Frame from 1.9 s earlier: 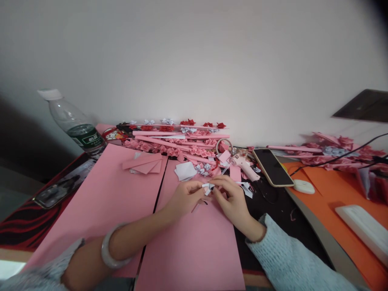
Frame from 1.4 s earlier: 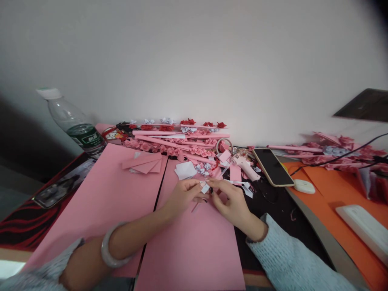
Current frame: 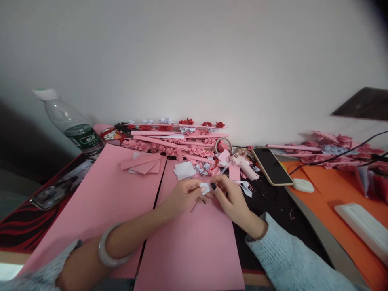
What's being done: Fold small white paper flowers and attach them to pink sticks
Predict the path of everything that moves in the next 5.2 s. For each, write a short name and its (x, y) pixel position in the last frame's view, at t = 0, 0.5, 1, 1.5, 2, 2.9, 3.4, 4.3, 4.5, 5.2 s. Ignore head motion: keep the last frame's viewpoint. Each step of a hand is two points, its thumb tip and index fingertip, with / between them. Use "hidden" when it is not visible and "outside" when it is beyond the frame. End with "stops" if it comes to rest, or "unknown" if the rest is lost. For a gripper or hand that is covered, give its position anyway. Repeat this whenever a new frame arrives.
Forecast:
left hand: (208, 188)/(209, 193) (210, 194)/(209, 201) (203, 184)/(207, 186) (205, 187)/(210, 182) (203, 190)/(211, 183) (201, 191)/(212, 184) (199, 177)/(205, 187) (205, 186)/(201, 202) (206, 187)/(200, 202) (205, 188)/(197, 202)
right hand: (214, 187)/(211, 186) (211, 189)/(218, 202) (213, 188)/(212, 195) (214, 192)/(216, 199) (212, 195)/(216, 201) (210, 198)/(212, 203) (212, 192)/(214, 200) stops

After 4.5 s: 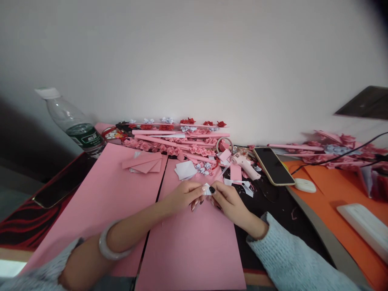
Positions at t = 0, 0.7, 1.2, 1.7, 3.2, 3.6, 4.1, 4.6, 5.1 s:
left hand: (207, 187)/(202, 201) (206, 187)/(198, 202) (209, 193)/(203, 201) (208, 197)/(205, 203) (209, 189)/(212, 193) (213, 192)/(209, 195) (213, 194)/(204, 199) (213, 193)/(208, 197) (211, 190)/(210, 195)
right hand: (211, 190)/(213, 200) (211, 191)/(213, 201) (212, 189)/(215, 200) (211, 192)/(217, 203) (213, 187)/(214, 189) (212, 186)/(215, 191) (213, 187)/(216, 192) (211, 187)/(214, 191) (209, 189)/(216, 198)

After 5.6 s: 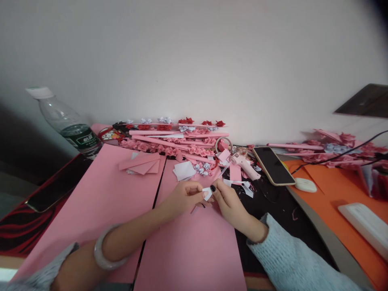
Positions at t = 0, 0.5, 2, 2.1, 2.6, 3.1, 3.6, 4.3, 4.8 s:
left hand: (210, 194)/(204, 200) (210, 197)/(210, 203) (206, 187)/(208, 194) (207, 187)/(208, 194) (207, 188)/(208, 192) (209, 193)/(207, 200) (210, 193)/(210, 194) (206, 191)/(203, 193) (207, 190)/(202, 193)
right hand: (214, 188)/(216, 198) (214, 188)/(215, 194) (213, 193)/(212, 197) (212, 192)/(210, 195) (217, 186)/(217, 191) (212, 191)/(218, 201) (216, 186)/(216, 194) (217, 185)/(210, 187) (216, 187)/(206, 186)

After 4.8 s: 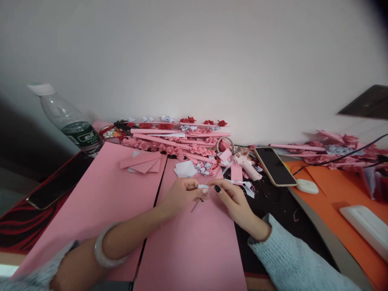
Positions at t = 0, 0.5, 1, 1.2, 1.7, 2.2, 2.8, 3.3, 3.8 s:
small white folded paper: (203, 188) (203, 188) (204, 190) (203, 192) (203, 189) (210, 197) (210, 193) (206, 186) (207, 188)
left hand: (208, 189)/(204, 193) (208, 189)/(203, 192) (211, 193)/(203, 198) (211, 196)/(203, 200) (210, 195)/(208, 197) (214, 199)/(210, 205) (212, 195)/(204, 201) (207, 188)/(204, 193) (203, 184)/(206, 193)
right hand: (217, 187)/(208, 186) (217, 188)/(208, 186) (216, 189)/(207, 190) (215, 192)/(206, 193) (218, 192)/(206, 197) (218, 185)/(213, 184) (217, 185)/(219, 193) (213, 186)/(213, 185) (211, 186)/(214, 189)

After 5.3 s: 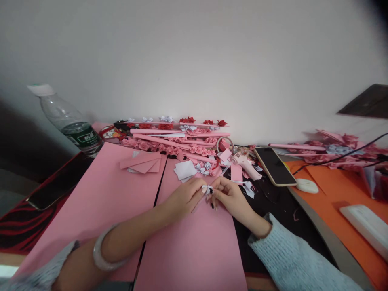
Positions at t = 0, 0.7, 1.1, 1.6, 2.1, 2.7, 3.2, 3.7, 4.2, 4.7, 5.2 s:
small white folded paper: (207, 189) (207, 190) (206, 188) (209, 193) (208, 198) (205, 201) (205, 188) (204, 189) (207, 190) (205, 189) (203, 186)
left hand: (204, 188)/(204, 199) (204, 189)/(201, 196) (204, 188)/(200, 188) (207, 193)/(204, 183) (207, 206)/(210, 188) (211, 209)/(214, 184) (209, 193)/(209, 179) (210, 194)/(209, 195) (209, 189)/(212, 193) (206, 185)/(210, 189) (205, 184)/(208, 186)
right hand: (209, 188)/(213, 191) (210, 188)/(214, 197) (210, 189)/(211, 197) (209, 192)/(214, 201) (207, 201)/(211, 208) (209, 198)/(219, 209) (217, 185)/(210, 181) (211, 190)/(210, 189) (214, 186)/(209, 186) (216, 191)/(204, 186) (215, 195)/(204, 185)

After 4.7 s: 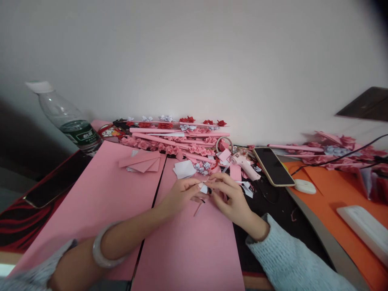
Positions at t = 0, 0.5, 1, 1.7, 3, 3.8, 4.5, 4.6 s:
small white folded paper: (204, 188) (202, 186) (206, 196) (207, 191) (209, 195) (204, 199) (202, 186) (202, 187)
left hand: (205, 184)/(209, 188) (204, 184)/(207, 186) (210, 197)/(209, 203) (209, 193)/(206, 201) (208, 194)/(204, 203) (209, 206)/(206, 211) (205, 189)/(203, 196) (205, 190)/(203, 196)
right hand: (215, 191)/(203, 185) (214, 195)/(203, 184) (210, 192)/(212, 198) (215, 187)/(204, 183) (217, 185)/(206, 194) (206, 197)/(215, 207) (215, 186)/(209, 187) (215, 187)/(208, 186)

